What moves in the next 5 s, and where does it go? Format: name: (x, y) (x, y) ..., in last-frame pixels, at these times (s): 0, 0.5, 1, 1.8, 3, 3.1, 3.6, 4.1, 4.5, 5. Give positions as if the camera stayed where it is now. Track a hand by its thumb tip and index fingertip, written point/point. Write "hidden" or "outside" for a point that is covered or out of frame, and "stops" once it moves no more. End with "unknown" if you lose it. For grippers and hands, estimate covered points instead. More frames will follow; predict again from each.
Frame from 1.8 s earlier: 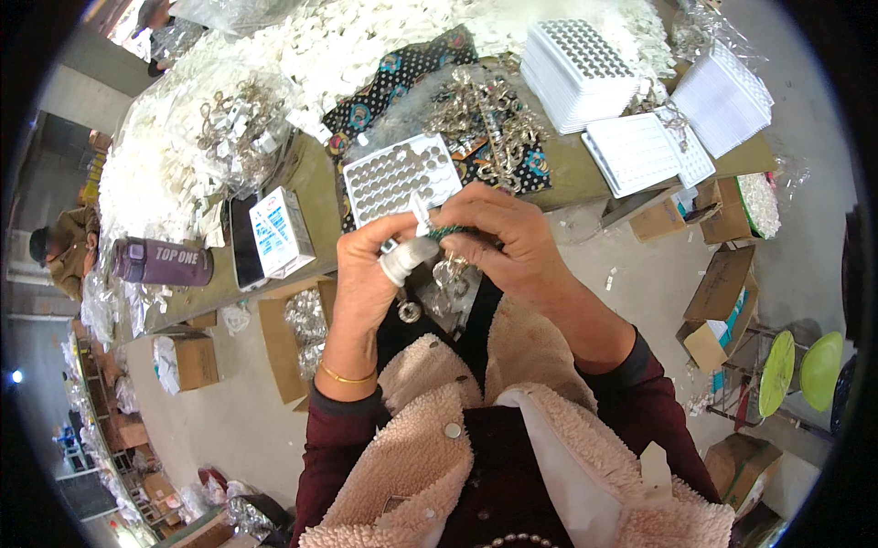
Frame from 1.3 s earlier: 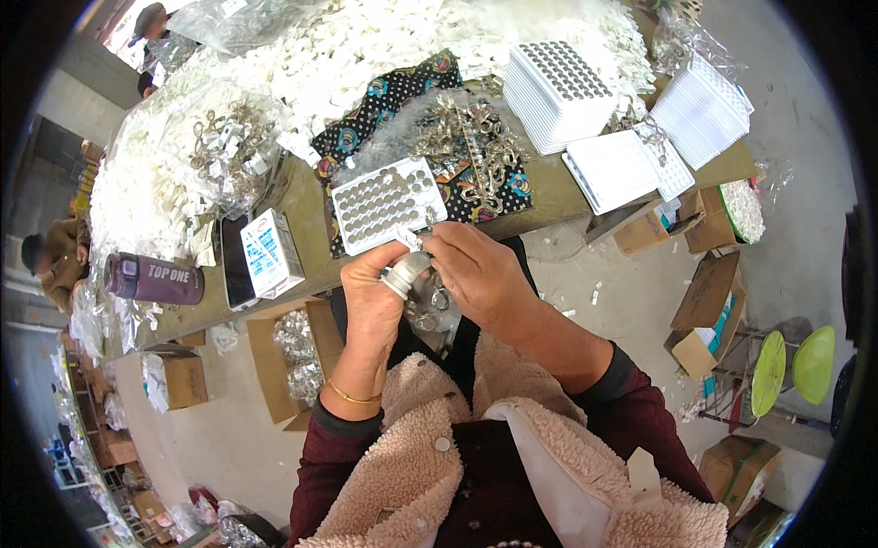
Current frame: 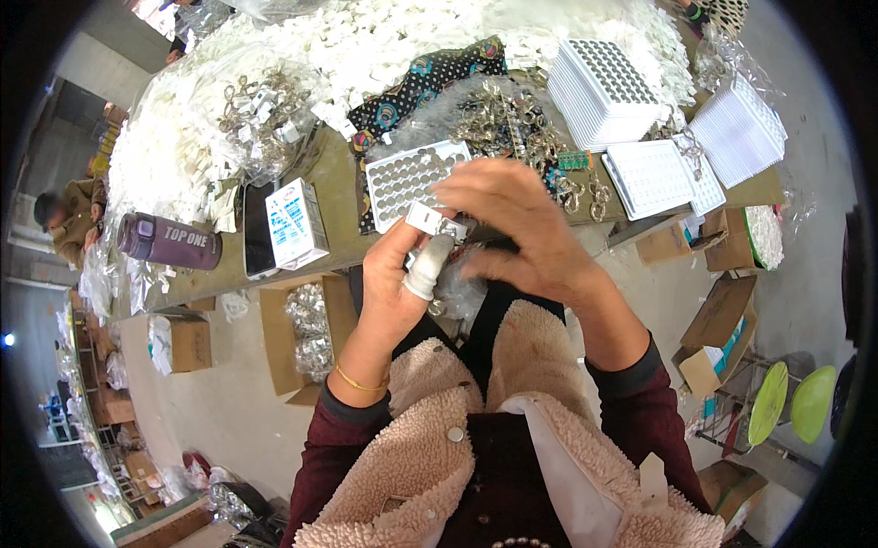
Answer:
white plastic keychain light casing: (432, 221) (410, 232) (418, 223) (417, 231) (432, 239) (429, 239) (409, 219) (412, 218) (419, 210) (416, 222)
left hand: (444, 242)/(445, 213) (423, 239)/(421, 214) (417, 233)/(434, 231) (434, 242)/(424, 211) (431, 268)/(438, 246) (435, 267)/(439, 243) (413, 244)/(424, 234) (417, 239)/(423, 223) (421, 239)/(427, 225) (424, 241)/(430, 231)
right hand: (467, 249)/(457, 200) (457, 241)/(461, 239) (460, 235)/(468, 233) (464, 228)/(469, 226) (443, 272)/(443, 259) (438, 269)/(436, 256) (457, 193)/(463, 191) (451, 199)/(445, 194) (439, 223)/(438, 211) (434, 236)/(432, 231)

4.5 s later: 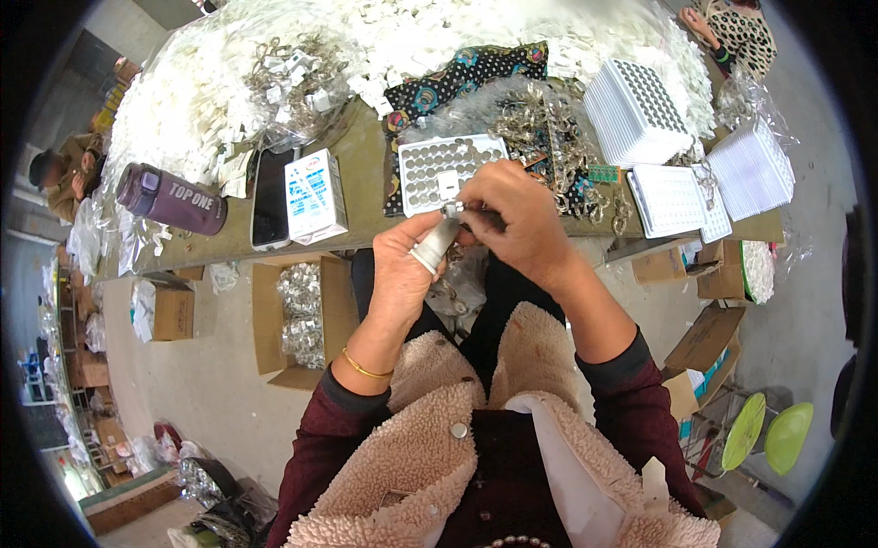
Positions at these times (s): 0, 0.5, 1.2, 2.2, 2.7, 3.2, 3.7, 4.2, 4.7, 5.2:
white plastic keychain light casing: (450, 199) (446, 210) (444, 202) (451, 212) (469, 214) (470, 227) (452, 226) (440, 225) (428, 214) (427, 213)
left hand: (448, 229)/(455, 216) (453, 231)/(458, 222) (444, 222)/(455, 214) (462, 232)/(462, 218) (465, 241)/(472, 235) (451, 244)/(470, 236) (430, 231)/(448, 232) (421, 219)/(441, 229) (406, 220)/(426, 215) (404, 216)/(427, 209)
right hand: (471, 214)/(473, 202) (464, 228)/(463, 222) (490, 177)/(490, 175) (467, 221)/(473, 216) (471, 217)/(473, 209) (477, 226)/(468, 219) (462, 235)/(454, 211) (454, 231)/(443, 210) (470, 123)/(475, 121) (463, 110)/(470, 111)

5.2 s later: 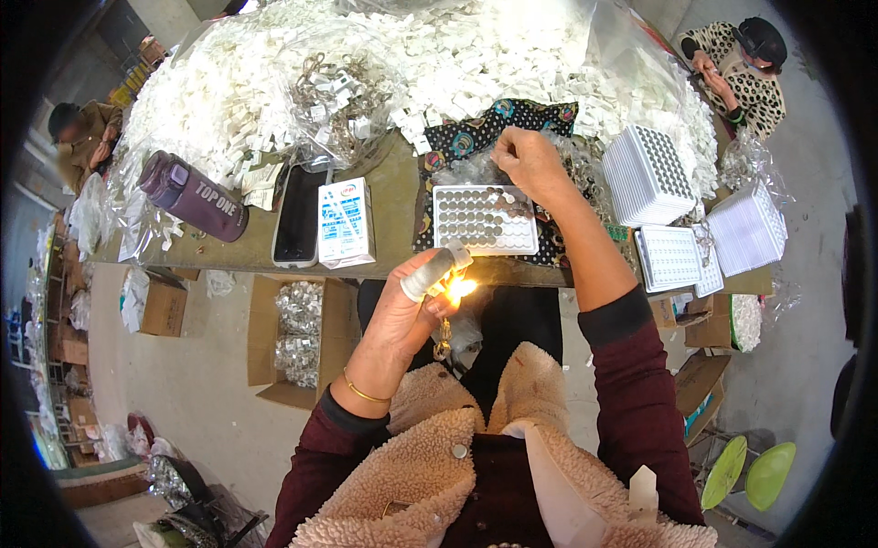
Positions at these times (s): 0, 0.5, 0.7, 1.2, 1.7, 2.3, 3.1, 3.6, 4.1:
white plastic keychain light casing: (458, 255) (452, 242) (456, 250) (474, 271) (475, 272) (478, 272) (440, 275) (453, 220) hidden
green circuit board strip with key clasps: (616, 234) (616, 234) (616, 234) (616, 234) (616, 234) (616, 234) (615, 230) (620, 246) (651, 255)
left hand: (438, 256)/(458, 251) (431, 252)/(451, 237) (435, 258)/(454, 245) (452, 274)/(472, 277) (454, 270)/(474, 275) (457, 269)/(477, 272) (427, 245)/(447, 284) (451, 207)/(467, 210) (391, 128)/(411, 120)
right hand: (493, 157)/(499, 159) (483, 200)/(471, 183) (486, 219)/(481, 212) (484, 260)/(493, 258) (486, 267)/(495, 267) (491, 262)/(499, 261) (614, 237)/(620, 221) (619, 248)/(626, 236) (642, 256)/(653, 242)

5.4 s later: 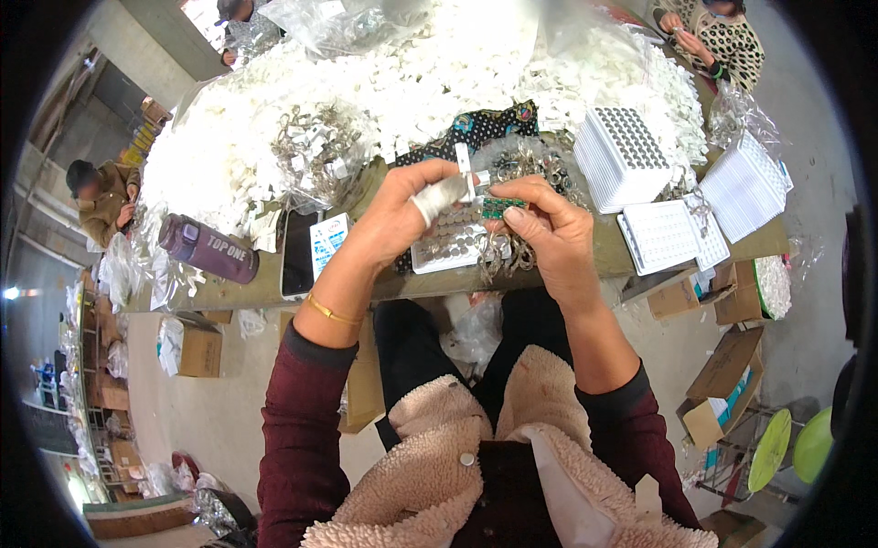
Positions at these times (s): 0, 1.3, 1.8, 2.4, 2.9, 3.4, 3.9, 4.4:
green circuit board strip with key clasps: (502, 208) (495, 268) (586, 232) (588, 221) stops
white plastic keychain light casing: (473, 182) (468, 245) (481, 251) (482, 256) (476, 271) (469, 284) (463, 272) (447, 266)
left hand: (465, 187)/(470, 193) (471, 267)/(473, 257) (478, 258)/(485, 248) (490, 276)/(496, 259) (484, 290)/(482, 264) (474, 295)/(475, 273) (469, 288)/(470, 271) (456, 281)/(460, 257)
right hand: (508, 213)/(494, 193) (492, 273)/(496, 253) (575, 238)/(578, 224) (533, 272)/(543, 260) (498, 290)/(502, 279) (490, 299)/(496, 291) (502, 286)/(506, 282) (580, 237)/(587, 236)

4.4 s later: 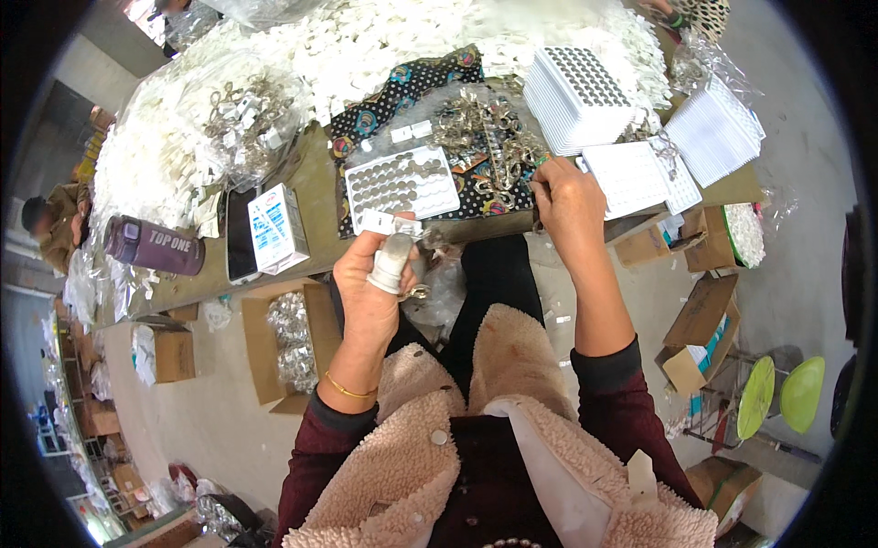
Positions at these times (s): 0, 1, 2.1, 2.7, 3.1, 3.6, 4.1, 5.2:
white plastic keychain light casing: (390, 225) (385, 235) (399, 242) (400, 229) (407, 242) (377, 230) (373, 226) (394, 219)
left hand: (400, 240)/(404, 214) (386, 250)/(402, 223) (412, 255)/(407, 228) (400, 261)/(408, 227) (411, 276)/(416, 246) (381, 256)/(393, 242) (377, 249)/(386, 235) (401, 250)/(403, 236)
right hand: (536, 183)/(544, 181) (430, 250)/(429, 247) (439, 242)/(441, 244) (420, 264)/(423, 239) (424, 271)/(422, 262) (423, 198)/(418, 194) (428, 193)/(425, 183) (405, 239)/(401, 234)

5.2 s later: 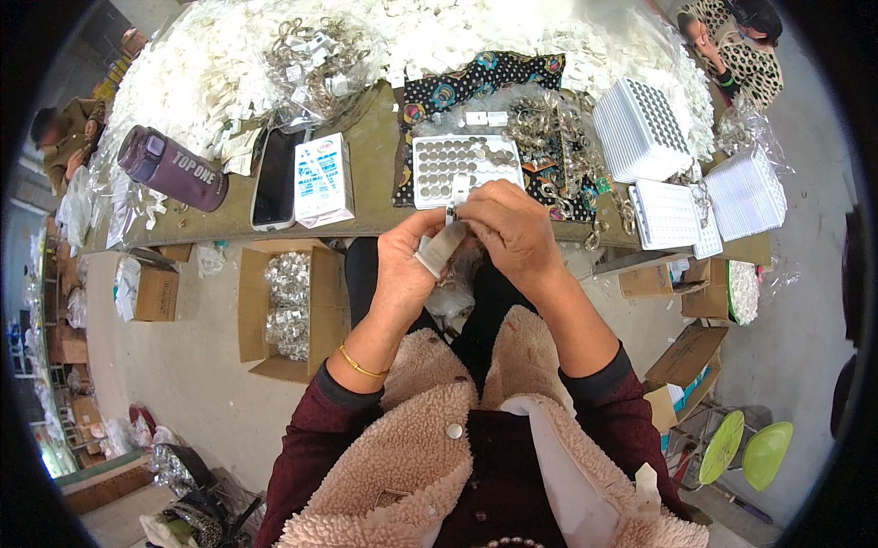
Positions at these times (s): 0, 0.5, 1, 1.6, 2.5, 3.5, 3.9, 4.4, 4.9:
white plastic keychain light casing: (457, 199) (454, 209) (456, 195) (453, 216) (486, 234) stops
left hand: (458, 231)/(461, 218) (453, 229)/(457, 226) (456, 230)/(462, 209) (464, 237)/(464, 220) (465, 248)/(483, 240) (472, 243)/(485, 244) stops
right hand: (467, 222)/(465, 216) (521, 164)/(521, 162) (477, 206)/(481, 199) (473, 222)/(472, 217) (488, 236)/(484, 224) (518, 228)/(524, 212) (548, 180)/(553, 179) stops

